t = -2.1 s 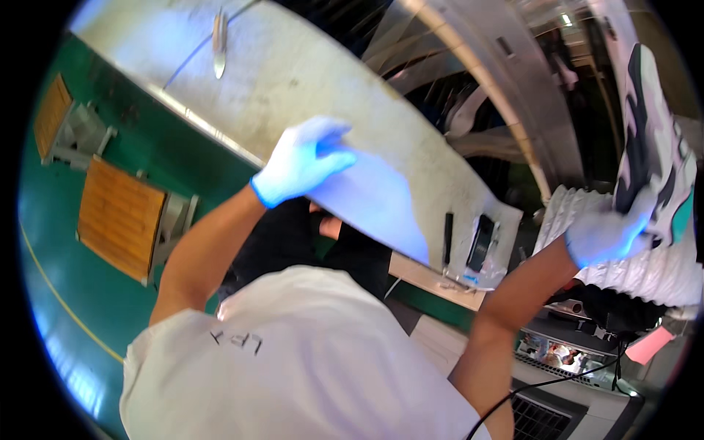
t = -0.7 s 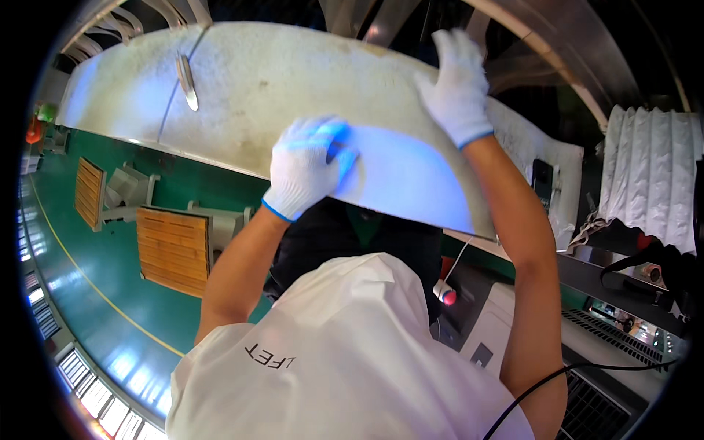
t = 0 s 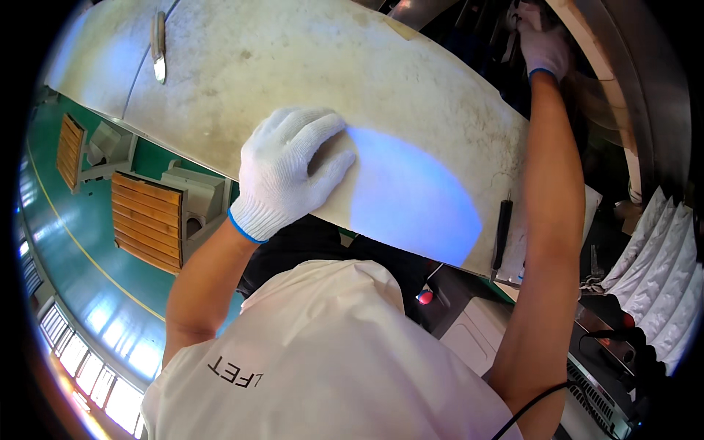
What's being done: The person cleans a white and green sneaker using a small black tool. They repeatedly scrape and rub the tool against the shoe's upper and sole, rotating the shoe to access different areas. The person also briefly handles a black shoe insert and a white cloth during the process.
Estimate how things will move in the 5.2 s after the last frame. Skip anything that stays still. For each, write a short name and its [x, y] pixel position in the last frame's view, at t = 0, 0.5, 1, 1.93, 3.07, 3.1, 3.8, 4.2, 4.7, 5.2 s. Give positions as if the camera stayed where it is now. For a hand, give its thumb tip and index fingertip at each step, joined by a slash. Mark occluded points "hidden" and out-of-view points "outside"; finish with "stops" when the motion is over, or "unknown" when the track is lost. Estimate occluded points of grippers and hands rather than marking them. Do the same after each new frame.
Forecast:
white sneaker upper on green last: [521, 22] [497, 32] hidden hidden hidden hidden hidden hidden hidden hidden
white sneaker upper on green last: hidden hidden hidden hidden hidden hidden [442, 146] [442, 146] [452, 136] [461, 125]
black shoe sole with pale tread: hidden hidden hidden hidden hidden hidden hidden hidden [628, 171] [478, 223]
left hand: [339, 152]/[338, 125] [343, 159]/[344, 131] [339, 156]/[340, 129] [350, 152]/[346, 134] [558, 213]/[634, 167] [588, 219]/[662, 191] [654, 84]/[653, 74] [654, 77]/[653, 67] [518, 241]/[531, 242] [452, 180]/[458, 97]
right hand: [521, 28]/[552, 34] [516, 51]/[507, 54] outside [580, 134]/[584, 137] [508, 201]/[523, 197] [510, 199]/[524, 195] [516, 194]/[522, 195] [516, 192]/[523, 191] [518, 190]/[520, 189] [458, 261]/[500, 236]

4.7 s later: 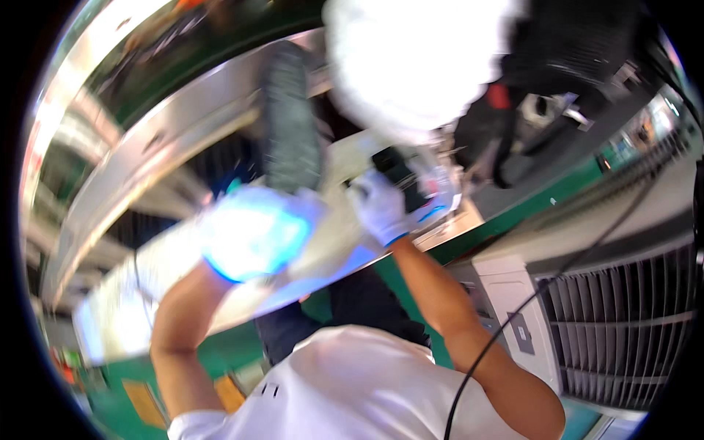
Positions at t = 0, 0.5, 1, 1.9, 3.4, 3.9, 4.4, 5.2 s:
white sneaker upper on green last: [254, 228] [252, 221] [264, 269] [274, 277] [279, 298] [270, 306] [270, 305] [263, 289]
black shoe sole with pale tread: [290, 121] [323, 241] [335, 253] [346, 308] [313, 350] [311, 356] [293, 360] [269, 339]
left hand: [293, 234]/[294, 227] [275, 243]/[233, 216] [293, 293]/[248, 267] [288, 299]/[265, 260] [317, 353]/[293, 352] [297, 367]/[289, 328] [291, 363]/[274, 331] [257, 347]/[249, 318]
right hand: [355, 187]/[358, 184] [340, 270]/[347, 229] [353, 297]/[342, 271] [346, 320]/[355, 283] [317, 341]/[316, 326] [293, 358]/[291, 329] [278, 367]/[272, 328] [253, 344]/[259, 304]

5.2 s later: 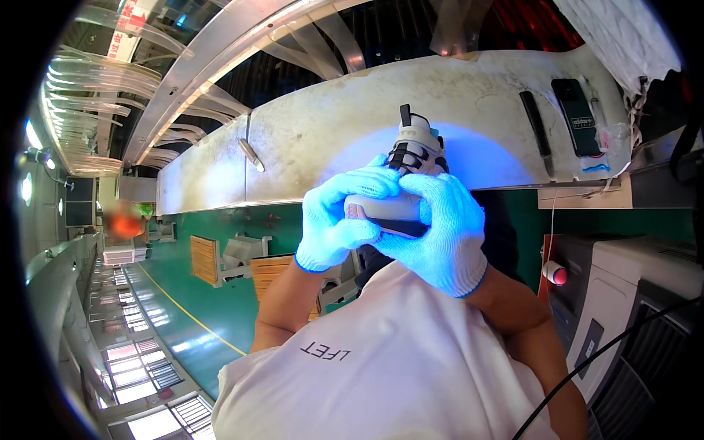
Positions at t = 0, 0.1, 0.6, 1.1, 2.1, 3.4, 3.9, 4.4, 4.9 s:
white sneaker upper on green last: [409, 165] [409, 164] [409, 172] [401, 173] [397, 151] [398, 148] [409, 148] [397, 145] [396, 137]
black shoe sole with pale tread: [394, 225] [394, 224] [394, 229] [395, 223] [384, 190] [383, 182] [392, 182] [392, 179] [375, 181]
left hand: [375, 231]/[379, 192] [371, 231]/[378, 194] [389, 234]/[382, 188] [372, 225]/[368, 190] [366, 199]/[359, 161] [367, 206]/[375, 133] [369, 202]/[386, 148] [386, 182]/[373, 142] [415, 180]/[376, 151]
right hand: [369, 225]/[403, 178] [371, 224]/[406, 181] [369, 232]/[399, 191] [389, 232]/[415, 191] [385, 206]/[410, 153] [386, 202]/[425, 135] [404, 200]/[437, 147] [390, 197]/[414, 137] [391, 191]/[413, 133]

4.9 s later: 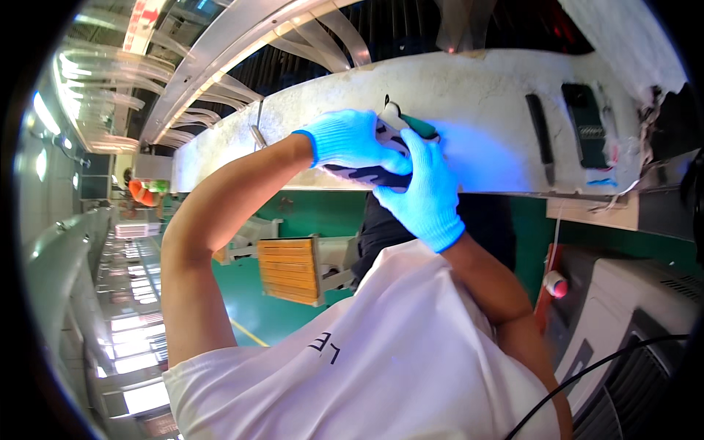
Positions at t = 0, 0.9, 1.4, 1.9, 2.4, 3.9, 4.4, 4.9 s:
white sneaker upper on green last: [392, 134] [429, 153] [434, 190] [388, 193] [441, 193] [454, 191] [445, 201] [443, 175]
black shoe sole with pale tread: [368, 176] [439, 189] [430, 228] [373, 210] [399, 209] [455, 278] [430, 247] [438, 238]
left hand: [406, 178]/[374, 147] [424, 234]/[429, 191] [442, 257]/[433, 220] [372, 275]/[359, 260] [433, 278]/[441, 266] [460, 293]/[481, 262] [423, 279]/[424, 231] [428, 258]/[435, 231]
right hand: [384, 187]/[408, 131] [434, 221]/[461, 180] [396, 241]/[425, 172] [360, 278]/[375, 221] [414, 305]/[445, 249] [447, 288]/[473, 224] [414, 286]/[436, 202] [417, 271]/[422, 202]

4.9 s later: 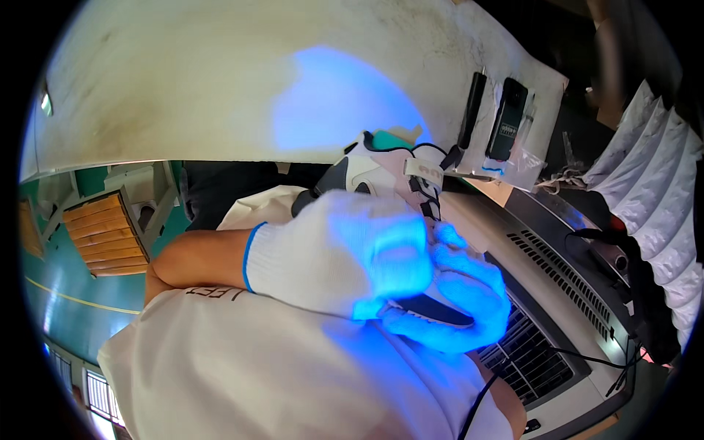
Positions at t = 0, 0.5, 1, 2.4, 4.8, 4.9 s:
white sneaker upper on green last: [391, 185] [368, 98] [367, 101] [365, 33] [319, 213] [316, 211]
black shoe sole with pale tread: [420, 305] [400, 199] [361, 160] [347, 89] [312, 258] [311, 263]
left hand: [385, 304]/[399, 282] [389, 210]/[422, 178] [327, 168]/[335, 141] [278, 52]/outside [296, 253]/[301, 238] [298, 257]/[301, 254]
right hand: [388, 330]/[434, 298] [378, 215]/[423, 156] [373, 181]/[403, 120] [458, 48]/[406, 49] [309, 269]/[329, 247] [310, 272]/[328, 251]

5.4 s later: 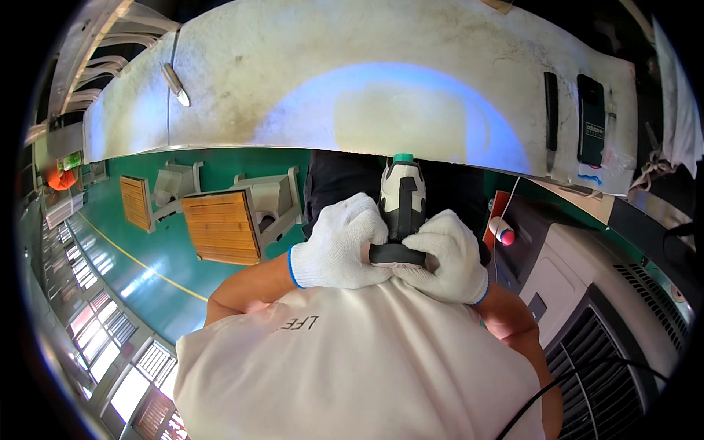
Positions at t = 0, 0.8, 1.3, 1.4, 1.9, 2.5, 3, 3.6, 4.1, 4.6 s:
white sneaker upper on green last: [403, 200] [402, 197] [407, 204] [412, 200] [443, 184] [405, 164] [377, 143] [356, 121] [349, 127] [345, 139]
black shoe sole with pale tread: [397, 255] [397, 241] [403, 242] [408, 237] [430, 261] [403, 225] [385, 189] [359, 181] [355, 177] [365, 183]
slim black hand tool: [551, 115] [551, 115] [551, 115] [551, 115] [551, 115] [551, 115] [537, 93] [456, 127] [431, 151] [401, 141]
left hand: [390, 262]/[374, 242] [395, 251]/[397, 168] [401, 247]/[417, 162] [409, 246]/[426, 162] [430, 255]/[490, 191] [397, 239]/[399, 168] [362, 213]/[328, 107] [378, 201]/[329, 93] [374, 197]/[336, 108] [369, 198]/[339, 118]
right hand: [394, 265]/[408, 242] [400, 256]/[418, 235] [400, 254]/[430, 176] [401, 255]/[446, 166] [413, 278]/[479, 147] [496, 153]/[530, 91] [527, 92]/[525, 80] [531, 85]/[461, 124] [527, 96]/[449, 139] [485, 54]/[426, 119]

